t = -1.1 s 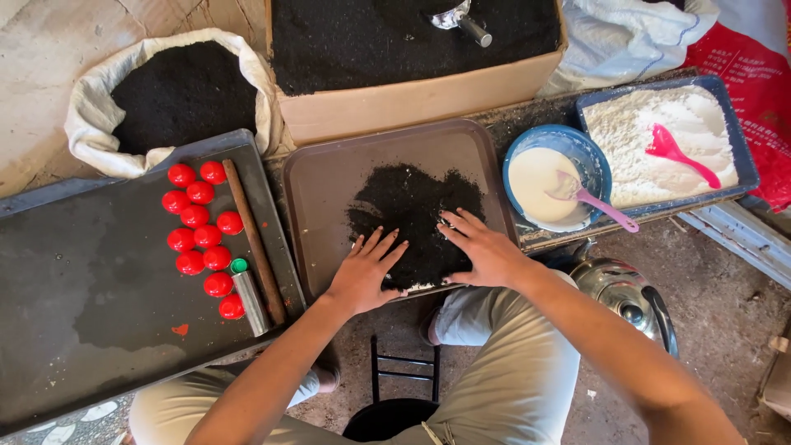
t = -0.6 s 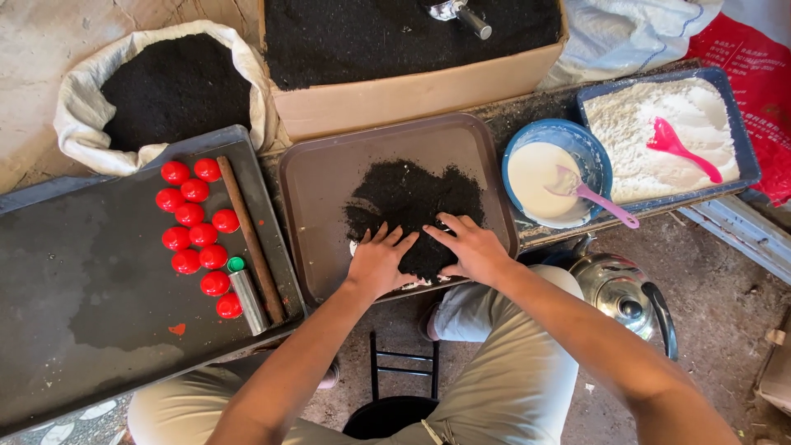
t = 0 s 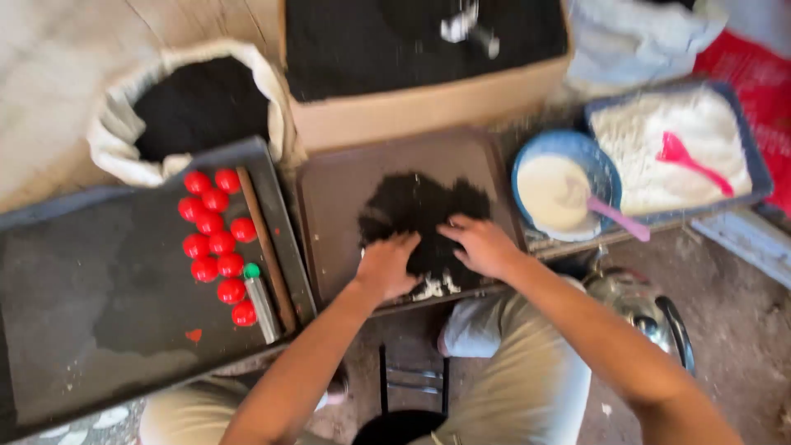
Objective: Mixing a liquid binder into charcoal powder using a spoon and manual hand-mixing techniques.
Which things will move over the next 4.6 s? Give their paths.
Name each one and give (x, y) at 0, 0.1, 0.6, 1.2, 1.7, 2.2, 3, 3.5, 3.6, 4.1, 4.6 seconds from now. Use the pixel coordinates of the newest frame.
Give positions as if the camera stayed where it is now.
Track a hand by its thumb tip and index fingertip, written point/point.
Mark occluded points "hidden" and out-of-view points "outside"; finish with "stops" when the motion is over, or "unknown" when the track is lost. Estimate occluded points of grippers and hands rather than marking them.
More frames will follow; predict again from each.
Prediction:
left hand: (413, 277)/(419, 237) (406, 293)/(419, 244) (405, 299)/(422, 255) (427, 292)/(426, 252) (412, 277)/(420, 249) (405, 241)/(390, 203) (408, 256)/(413, 232) (397, 311)/(376, 262) (393, 310)/(381, 263) (402, 282)/(399, 237) (401, 295)/(381, 255)
right hand: (458, 253)/(441, 230) (462, 266)/(444, 239) (479, 285)/(444, 237) (466, 287)/(444, 239) (441, 271)/(434, 236) (438, 246)/(430, 219) (422, 247)/(423, 223) (447, 281)/(471, 243) (442, 283)/(466, 248) (450, 245)/(452, 221) (425, 273)/(456, 242)

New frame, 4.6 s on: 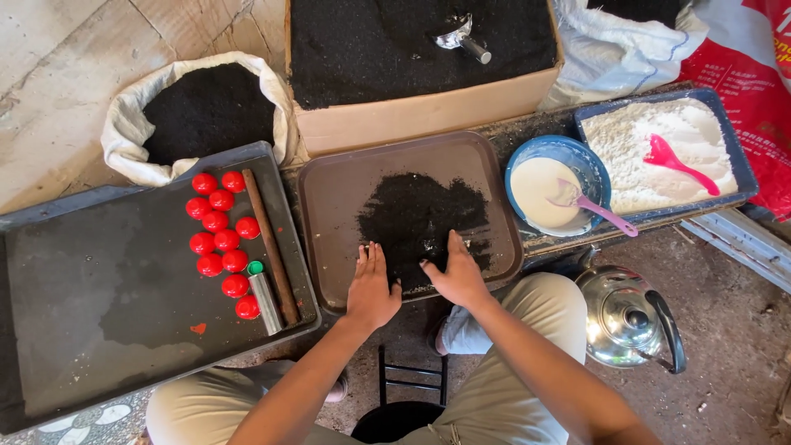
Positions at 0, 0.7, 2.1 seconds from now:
left hand: (398, 285)/(378, 247) (379, 294)/(365, 259) (389, 247)/(390, 232)
right hand: (421, 262)/(451, 232) (462, 286)/(470, 258) (437, 231)/(446, 213)

